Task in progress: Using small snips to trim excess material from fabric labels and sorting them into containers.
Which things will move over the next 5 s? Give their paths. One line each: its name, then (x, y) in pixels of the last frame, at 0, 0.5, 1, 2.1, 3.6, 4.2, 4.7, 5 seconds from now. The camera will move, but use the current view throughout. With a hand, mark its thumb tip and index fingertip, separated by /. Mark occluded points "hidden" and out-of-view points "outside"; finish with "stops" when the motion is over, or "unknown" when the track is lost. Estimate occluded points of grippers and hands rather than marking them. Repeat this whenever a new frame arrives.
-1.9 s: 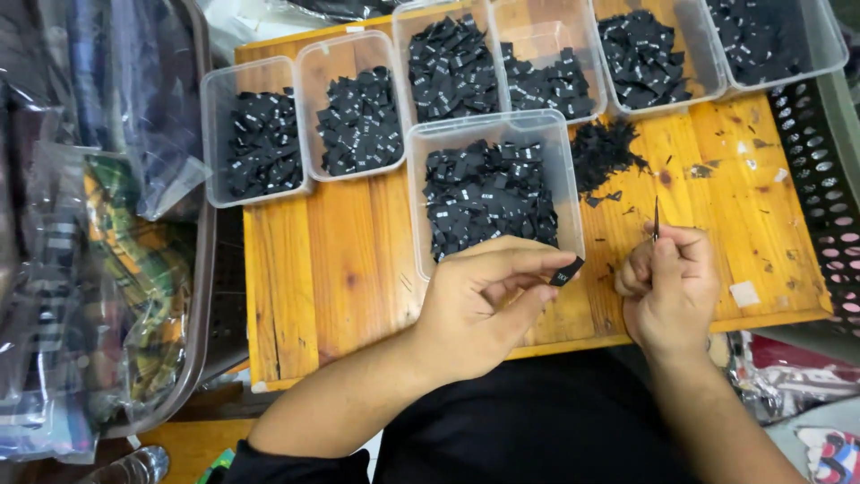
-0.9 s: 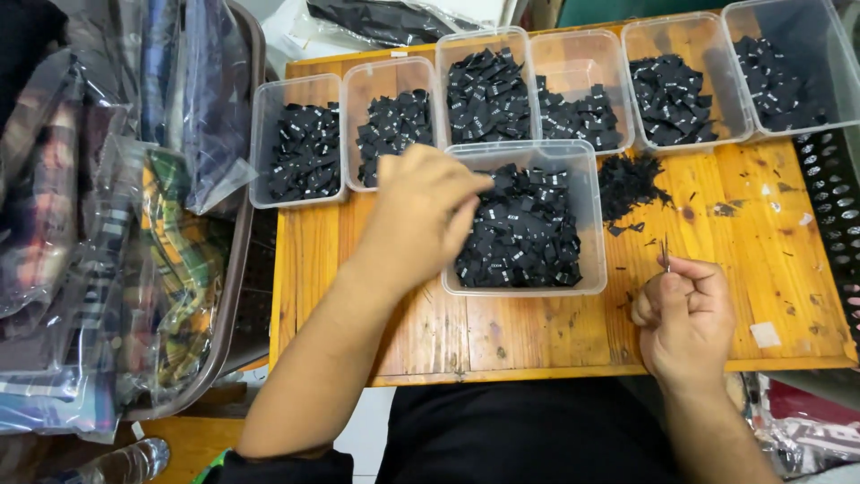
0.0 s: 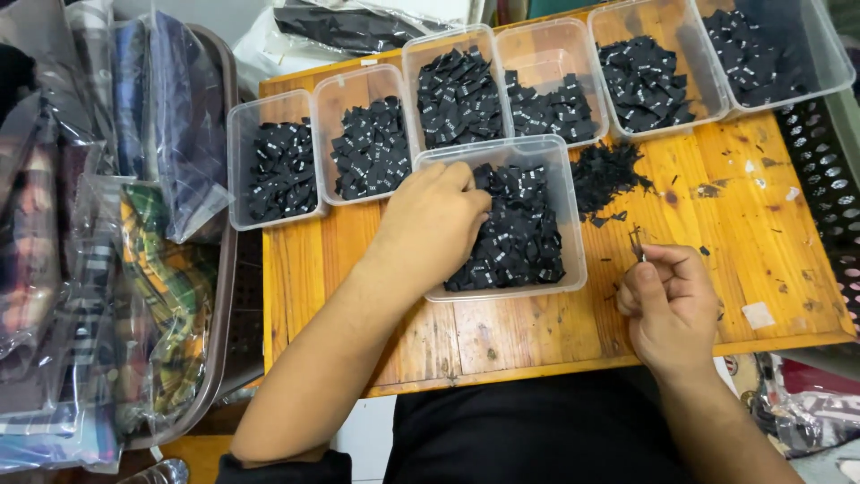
small black thread snips: (640, 251) (636, 251) (631, 252) (624, 312) (601, 327) (607, 326) (630, 321) (644, 330)
black fabric size label: hidden hidden (559, 292) (577, 318) (562, 304) (571, 303) (594, 304) (609, 312)
left hand: (483, 207)/(472, 215) (491, 222)/(496, 219) (546, 287)/(565, 295) (570, 315)/(574, 312) (565, 307)/(543, 283) (579, 306)/(548, 284) (594, 309)/(553, 283) (606, 322)/(578, 291)
right hand: (644, 268)/(643, 257) (643, 266)/(638, 254) (636, 267)/(634, 255) (629, 331)/(614, 293) (593, 339)/(596, 310) (602, 338)/(604, 310) (638, 337)/(631, 318) (638, 347)/(629, 310)

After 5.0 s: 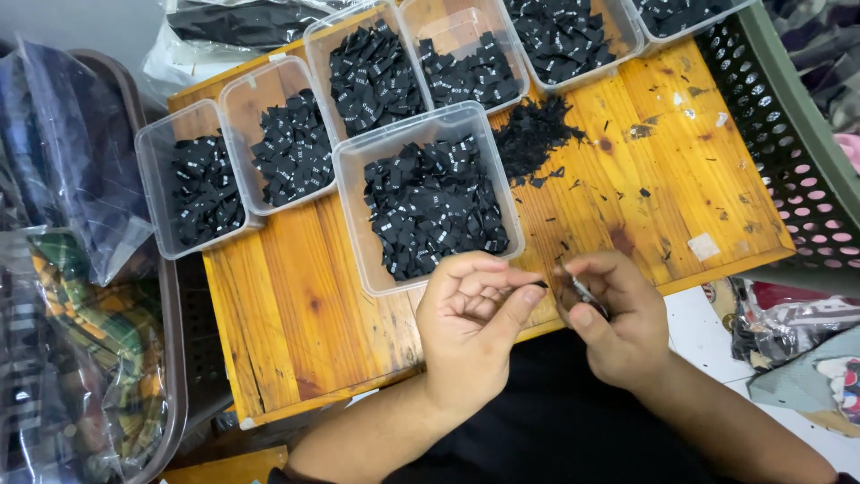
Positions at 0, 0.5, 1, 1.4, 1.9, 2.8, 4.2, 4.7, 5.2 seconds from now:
small black thread snips: (583, 292) (586, 266) (585, 278) (608, 272) (584, 298) (569, 294) (552, 315) stops
black fabric size label: (537, 284) (540, 285) (545, 288) (527, 304) (536, 312) (513, 296) (516, 308) stops
left hand: (537, 294)/(504, 269) (550, 309)/(525, 266) (539, 296)/(529, 286) (538, 312)/(532, 305) (533, 317)/(533, 325) (512, 308)/(512, 296) (514, 317)/(513, 305) stops
right hand: (576, 311)/(569, 274) (559, 276)/(562, 288) (562, 288)/(549, 288) (582, 291)/(572, 270) (556, 315)/(553, 305) (580, 315)/(550, 296) (547, 330)/(525, 305) stops

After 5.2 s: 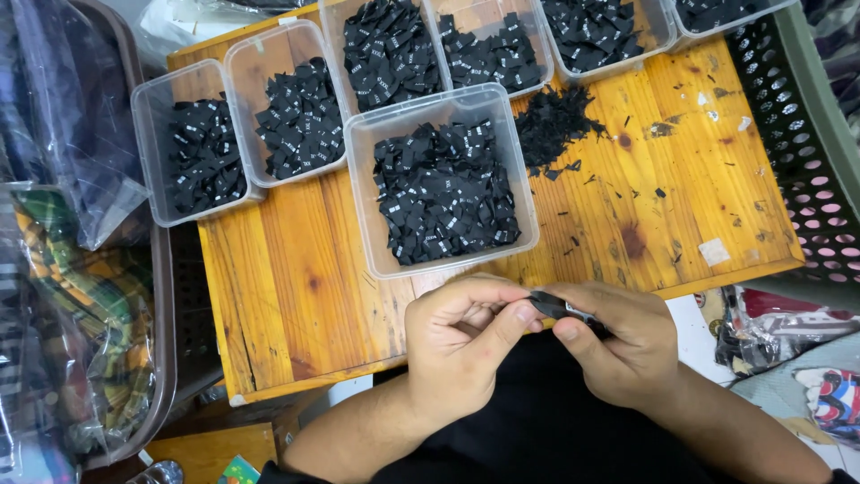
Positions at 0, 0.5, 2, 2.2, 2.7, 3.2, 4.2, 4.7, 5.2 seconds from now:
small black thread snips: (567, 311) (569, 310) (579, 308) (587, 284) (611, 256) (626, 234) (619, 225) stops
black fabric size label: (531, 298) (533, 299) (547, 296) (544, 292) (547, 290) (542, 285) (540, 284) (537, 277) (539, 276)
left hand: (527, 310)/(525, 298) (532, 310)/(530, 297) (549, 310)/(546, 301) (543, 307)/(545, 289) (537, 289)/(557, 265) (503, 288)/(543, 259) (501, 291)/(539, 258) (511, 295)/(538, 249) (537, 302)/(541, 246)
right hand: (560, 327)/(535, 297) (561, 326)/(538, 300) (571, 317)/(548, 300) (597, 297)/(570, 276) (625, 267)/(587, 242) (639, 232)/(600, 223) (633, 218)/(596, 209) stops

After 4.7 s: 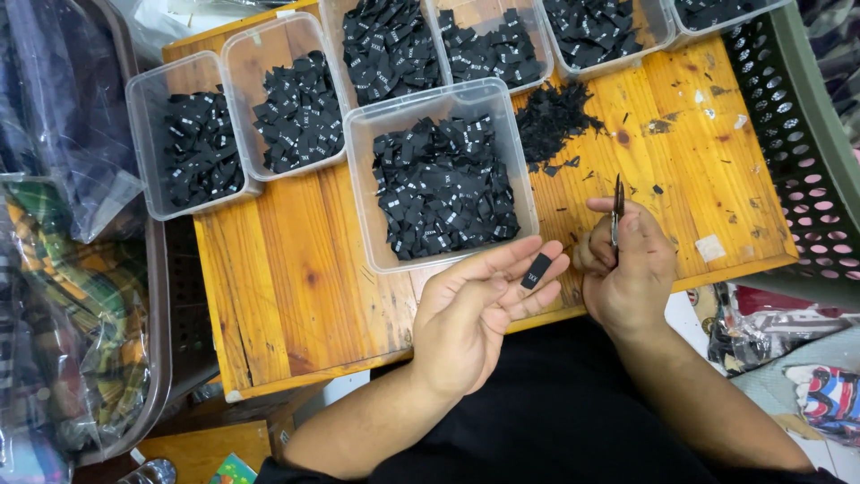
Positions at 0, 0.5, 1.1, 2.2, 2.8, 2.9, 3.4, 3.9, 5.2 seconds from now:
small black thread snips: (617, 219) (615, 219) (614, 219) (603, 223) (604, 224) (605, 224) (606, 220) (604, 218) (599, 254)
black fabric size label: (536, 270) (538, 269) (535, 269) (284, 118) hidden hidden hidden hidden hidden
black fabric size label: hidden hidden hidden hidden hidden hidden hidden (437, 163) (502, 253)
left hand: (510, 288)/(537, 242) (536, 294)/(540, 239) (540, 301)/(537, 241) (280, 125)/(284, 110) (416, 173)/(434, 162) (403, 180)/(425, 184) (417, 179)/(436, 184) (429, 169)/(436, 158) (501, 271)/(494, 235)
right hand: (629, 214)/(593, 203) (629, 212)/(592, 203) (628, 213)/(593, 204) (613, 218)/(584, 210) (614, 220)/(586, 208) (614, 222)/(586, 210) (616, 220)/(589, 209) (613, 219)/(584, 207) (572, 260)/(559, 240)

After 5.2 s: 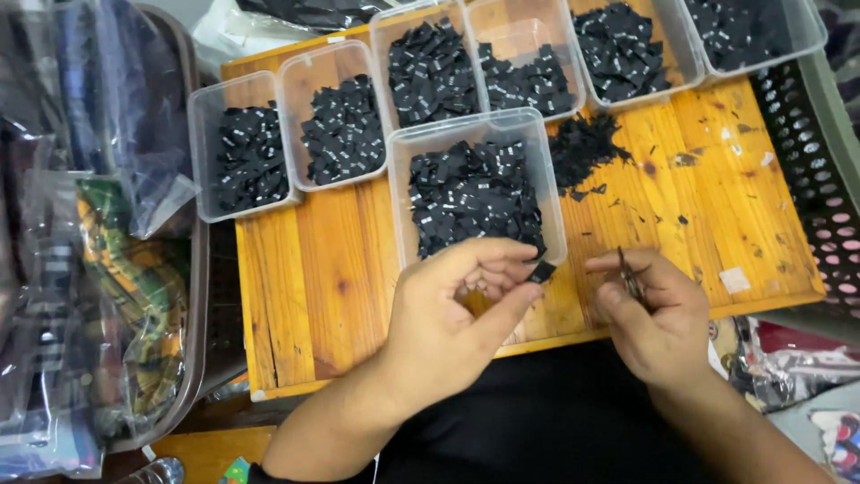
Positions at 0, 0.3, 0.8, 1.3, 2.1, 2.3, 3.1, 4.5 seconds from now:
small black thread snips: (630, 281) (620, 312) (624, 321) (627, 306) (618, 306) (621, 315) (626, 320) (631, 316)
black fabric size label: (542, 273) (567, 298) (582, 316) (569, 302) (568, 309) (570, 309) (574, 314) (584, 315)
left hand: (539, 290)/(535, 255) (564, 314)/(557, 283) (582, 328)/(577, 313) (563, 313)/(562, 299) (574, 322)/(568, 297) (561, 313)/(563, 302) (566, 319)/(568, 307) (582, 322)/(580, 313)
right hand: (604, 285)/(590, 265) (578, 315)/(577, 297) (580, 332)/(585, 319) (587, 311)/(586, 301) (580, 307)/(580, 305) (577, 319)/(579, 304) (581, 323)/(590, 319) (588, 321)/(591, 317)

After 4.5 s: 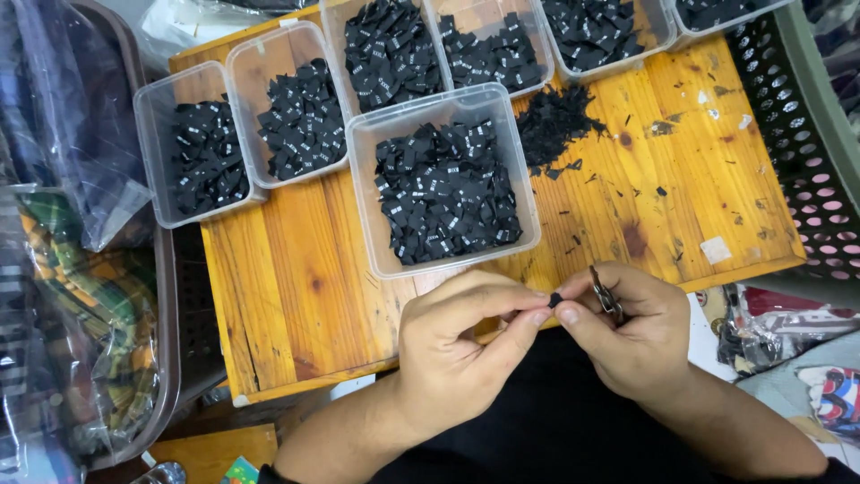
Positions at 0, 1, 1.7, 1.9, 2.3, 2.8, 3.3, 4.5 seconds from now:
small black thread snips: (605, 296) (606, 296) (607, 293) (608, 294) (605, 294) (605, 292) (603, 293) (575, 296)
black fabric size label: (554, 300) (553, 303) (556, 299) (557, 299) (556, 298) (556, 297) (553, 284) (558, 279)
left hand: (547, 310)/(545, 300) (543, 310)/(542, 299) (550, 310)/(549, 294) (550, 310)/(551, 297) (547, 307)/(552, 297) (551, 306)/(553, 288) (546, 287)/(546, 277) (552, 283)/(553, 276)
right hand: (562, 304)/(565, 299) (560, 305)/(566, 296) (563, 302)/(568, 293) (562, 303)/(569, 296) (561, 301)/(565, 295) (562, 301)/(568, 299) (559, 292)/(564, 286) (581, 314)/(557, 304)

